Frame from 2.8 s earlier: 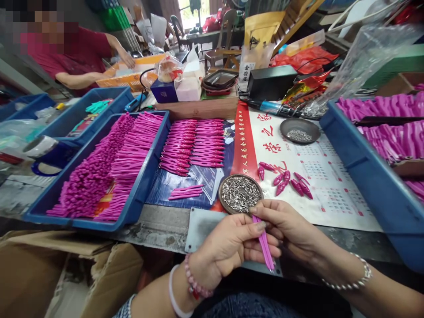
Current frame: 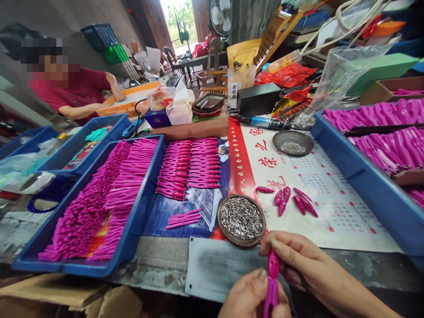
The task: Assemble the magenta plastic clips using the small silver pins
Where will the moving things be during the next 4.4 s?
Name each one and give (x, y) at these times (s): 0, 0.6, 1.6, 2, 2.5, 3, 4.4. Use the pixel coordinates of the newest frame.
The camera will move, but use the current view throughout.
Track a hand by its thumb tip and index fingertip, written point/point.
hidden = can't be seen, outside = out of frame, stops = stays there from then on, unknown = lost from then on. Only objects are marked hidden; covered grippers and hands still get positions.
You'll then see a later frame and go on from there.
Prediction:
magenta pointed clip head: (273, 263) (268, 273) (278, 286) (273, 283) (267, 280) (270, 282) (265, 269)
left hand: (259, 268)/(280, 293) (258, 267)/(278, 291) (282, 301)/(277, 296) (274, 288)/(275, 289) (271, 282)/(268, 288) (267, 287)/(271, 289) (266, 264)/(267, 301)
right hand: (267, 240)/(262, 257) (261, 253)/(263, 270) (279, 266)/(270, 272) (278, 269)/(270, 271) (270, 266)/(265, 274) (274, 264)/(270, 278) (255, 241)/(266, 259)

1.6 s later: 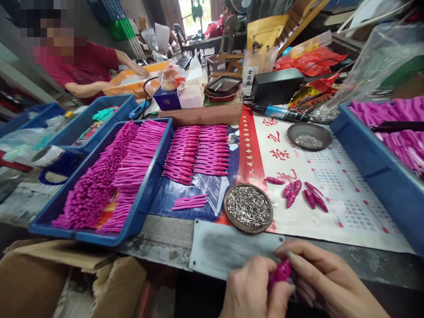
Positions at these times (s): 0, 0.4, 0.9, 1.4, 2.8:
magenta pointed clip head: (284, 269) (279, 266) (273, 263) (275, 264) (272, 252)
left hand: (283, 283)/(278, 278) (277, 270)/(276, 272) (274, 266)/(269, 270) (270, 270)/(273, 271) (273, 248)/(270, 281)
right hand: (286, 251)/(273, 256) (284, 254)/(273, 256) (276, 251)/(268, 258) (281, 249)/(273, 262) (263, 226)/(271, 244)

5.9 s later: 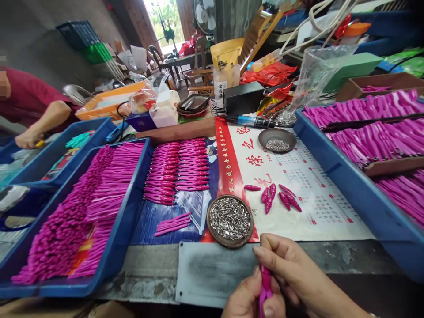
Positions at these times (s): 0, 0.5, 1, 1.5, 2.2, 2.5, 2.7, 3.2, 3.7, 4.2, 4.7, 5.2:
magenta clip handle pair: (265, 296) (230, 291) (216, 290) (232, 287) (248, 304) (247, 304) (242, 302) (233, 300) (224, 297) (225, 295) (236, 294) (241, 292)
magenta pointed clip head: (266, 276) (230, 258) (217, 260) (231, 259) (249, 263) (248, 267) (249, 271) (262, 282) (223, 266) (226, 265) (236, 265) (241, 262)
left hand: (258, 273)/(274, 290) (224, 263)/(240, 276) (210, 263)/(226, 271) (225, 257)/(236, 283) (244, 273)/(252, 287) (243, 273)/(251, 287) (243, 276)/(253, 292) (255, 292)/(263, 297) (217, 267)/(232, 276) (218, 266)/(235, 272) (230, 263)/(242, 296) (237, 258)/(244, 304)
right hand: (254, 244)/(269, 265) (224, 226)/(233, 239) (229, 214)/(232, 222) (241, 260)/(238, 263) (252, 275)/(250, 286) unknown

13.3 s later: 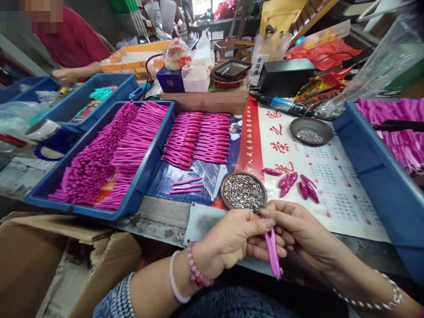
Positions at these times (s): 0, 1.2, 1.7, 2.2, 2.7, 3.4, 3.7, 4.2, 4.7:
magenta clip handle pair: (272, 252) (259, 249) (267, 251) (269, 250) (266, 250) (266, 255) (261, 254) stops
magenta pointed clip head: (272, 171) (272, 198) (280, 229) (277, 228) (278, 228) (270, 241) (265, 237) (265, 235) (266, 233)
left hand: (280, 221)/(284, 236) (257, 234)/(267, 253) (266, 233)/(273, 252) (268, 233)/(277, 250) (266, 230)/(275, 249) (263, 233)/(275, 250) (258, 228)/(269, 250) (258, 228)/(265, 256) (258, 227)/(267, 255)
right hand: (261, 208)/(271, 222) (266, 196)/(272, 201) (281, 217)/(281, 224) (276, 210)/(274, 220) (275, 204)/(282, 222) (262, 215)/(273, 230) (261, 209)/(265, 229) (261, 210)/(264, 228) (265, 209)/(268, 227)

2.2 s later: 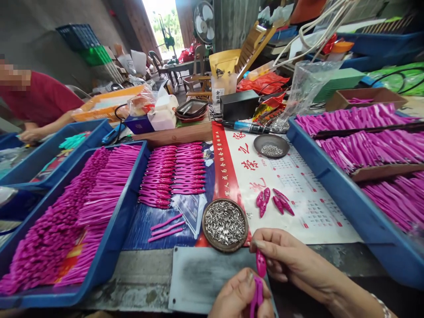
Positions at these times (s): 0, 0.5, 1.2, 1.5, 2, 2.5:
magenta pointed clip head: (261, 262) (261, 263) (257, 281) (253, 277) (252, 275) (253, 272)
left hand: (252, 273)/(265, 292) (249, 270)/(265, 291) (249, 273)/(265, 291) (243, 268)/(260, 292) (244, 267)/(258, 302) (244, 266)/(259, 300)
right hand: (253, 243)/(257, 253) (250, 237)/(265, 253) (241, 254)/(259, 265) (239, 246)/(252, 266) (240, 246)/(251, 265) (244, 244)/(255, 262)

